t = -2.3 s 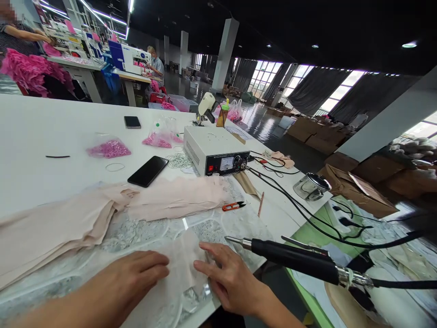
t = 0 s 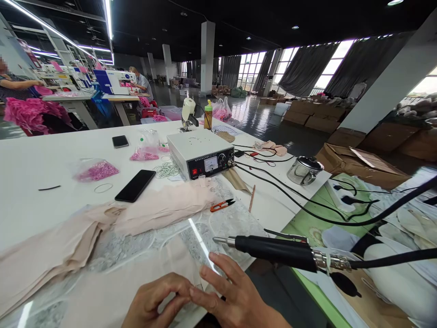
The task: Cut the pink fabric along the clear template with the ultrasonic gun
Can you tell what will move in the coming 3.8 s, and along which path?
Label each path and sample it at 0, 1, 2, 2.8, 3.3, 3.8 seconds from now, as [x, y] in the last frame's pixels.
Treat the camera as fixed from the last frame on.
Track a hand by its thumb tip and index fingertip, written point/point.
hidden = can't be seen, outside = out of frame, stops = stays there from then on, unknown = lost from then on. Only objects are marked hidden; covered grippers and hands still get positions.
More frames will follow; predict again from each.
sheer pink fabric piece: [133, 284] [134, 278] [119, 302] [118, 299] [118, 299] [120, 302]
left hand: [189, 292]/[190, 300] [191, 280]/[194, 281] [197, 272]/[195, 270] [191, 278]/[189, 283] [193, 280]/[185, 297] [189, 274]/[193, 284]
right hand: [208, 298]/[188, 290] [212, 289]/[193, 275] [217, 283]/[195, 268] [205, 286]/[188, 276] [208, 291]/[187, 287] [214, 291]/[190, 282]

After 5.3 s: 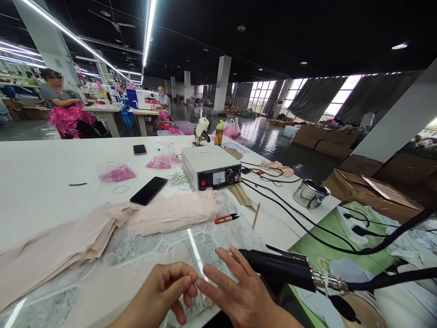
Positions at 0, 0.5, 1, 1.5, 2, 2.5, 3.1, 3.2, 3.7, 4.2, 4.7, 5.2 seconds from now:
black ultrasonic gun: [281, 270] [281, 270] [281, 270] [281, 270] [281, 270] [281, 270] [281, 270] [281, 270] [281, 270] [280, 271] [275, 241] [293, 258]
sheer pink fabric piece: [133, 287] [137, 285] [135, 284] [134, 286] [147, 281] [156, 278] [158, 277] [158, 280] [176, 272] stops
left hand: [200, 274]/[198, 292] [196, 289]/[196, 298] [187, 286]/[184, 301] [189, 287]/[189, 304] [177, 278]/[192, 278] [177, 281]/[191, 280] [172, 275]/[195, 276] [171, 276]/[195, 277] [194, 282]/[220, 289] [196, 281]/[219, 280] [193, 284]/[221, 284] [194, 283]/[222, 284]
right hand: [217, 292]/[196, 280] [215, 296]/[197, 286] [215, 299]/[196, 288] [213, 303]/[195, 290] [214, 291]/[207, 273] [225, 274]/[216, 264] [216, 275]/[207, 259] [231, 273]/[225, 260] [251, 275]/[249, 271] [246, 274]/[253, 258] [270, 240]/[268, 229] [288, 253]/[279, 242]

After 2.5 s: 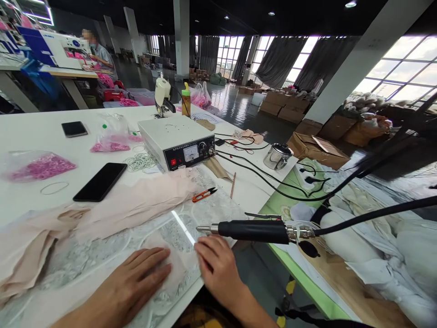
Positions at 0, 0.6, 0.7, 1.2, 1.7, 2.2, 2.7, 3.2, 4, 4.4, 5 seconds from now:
black ultrasonic gun: [256, 231] [256, 231] [256, 231] [256, 231] [258, 235] [253, 211] [269, 223] [270, 223] [267, 221] [267, 220] [276, 229]
sheer pink fabric piece: [126, 287] [129, 285] [131, 285] [154, 268] stops
left hand: [155, 279]/[173, 270] [149, 274]/[176, 265] [148, 274]/[176, 266] [176, 272]/[204, 268] [178, 270]/[202, 260] [175, 273]/[205, 264] [176, 272]/[205, 264] [176, 278]/[204, 265] [183, 266]/[204, 262] [182, 267]/[205, 261] [190, 270]/[204, 263]
right hand: [208, 253]/[197, 247] [198, 258]/[186, 246] [214, 249]/[206, 241] [233, 245]/[230, 242] [227, 245]/[233, 229] [247, 210]/[245, 200] [265, 220]/[256, 212] [262, 218]/[256, 212] [260, 217]/[254, 210] [259, 217]/[255, 209] [272, 226]/[263, 216]

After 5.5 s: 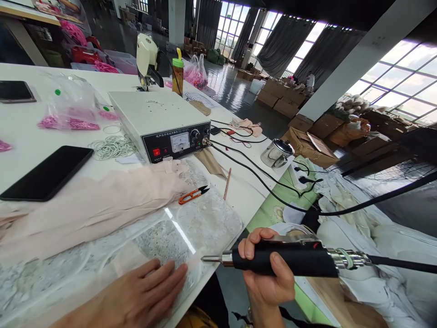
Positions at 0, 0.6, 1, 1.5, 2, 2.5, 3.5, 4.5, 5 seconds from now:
black ultrasonic gun: [283, 259] [285, 262] [288, 264] [287, 264] [285, 264] [287, 264] [286, 265] [289, 265] [290, 266]
left hand: [159, 297]/[187, 287] [146, 298]/[187, 289] [148, 298]/[189, 289] [145, 302]/[187, 291] [159, 301]/[190, 287] [155, 304]/[192, 289] [153, 303]/[192, 290] unknown
right hand: [275, 253]/[264, 237] [278, 257]/[266, 241] [280, 258]/[268, 242] [280, 259]/[268, 242] [276, 258]/[263, 242] [277, 259]/[264, 243] [279, 259]/[267, 243] [279, 261]/[268, 244] [283, 261]/[269, 244]

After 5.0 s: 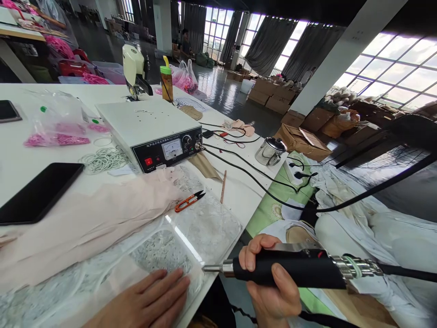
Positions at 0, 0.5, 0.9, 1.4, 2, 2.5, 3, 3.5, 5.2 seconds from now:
black ultrasonic gun: [287, 268] [289, 271] [286, 273] [289, 276] [280, 273] [278, 276] [270, 292] [267, 290] hidden
right hand: [279, 264]/[265, 247] [280, 267]/[267, 250] [275, 268]/[263, 254] [270, 270]/[261, 262] [264, 267]/[253, 257] [259, 266]/[251, 265] [253, 285]/[241, 278] [246, 285]/[239, 279] unknown

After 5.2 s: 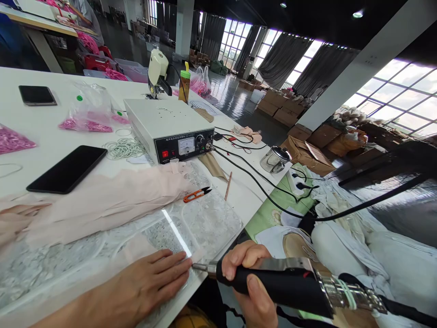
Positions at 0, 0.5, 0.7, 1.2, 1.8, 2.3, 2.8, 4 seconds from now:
black ultrasonic gun: hidden [277, 277] [291, 282] [286, 277] [274, 270] [270, 269] [265, 264] [277, 262]
sheer pink fabric piece: [128, 285] [126, 286] [123, 288] [120, 295] [113, 293] [112, 288] [93, 293] [118, 269]
left hand: [155, 286]/[194, 278] [168, 285]/[191, 278] [157, 284]/[180, 276] [141, 288]/[167, 277] [144, 286]/[165, 272] [147, 280]/[166, 266] [149, 274]/[171, 261] [148, 274]/[164, 268]

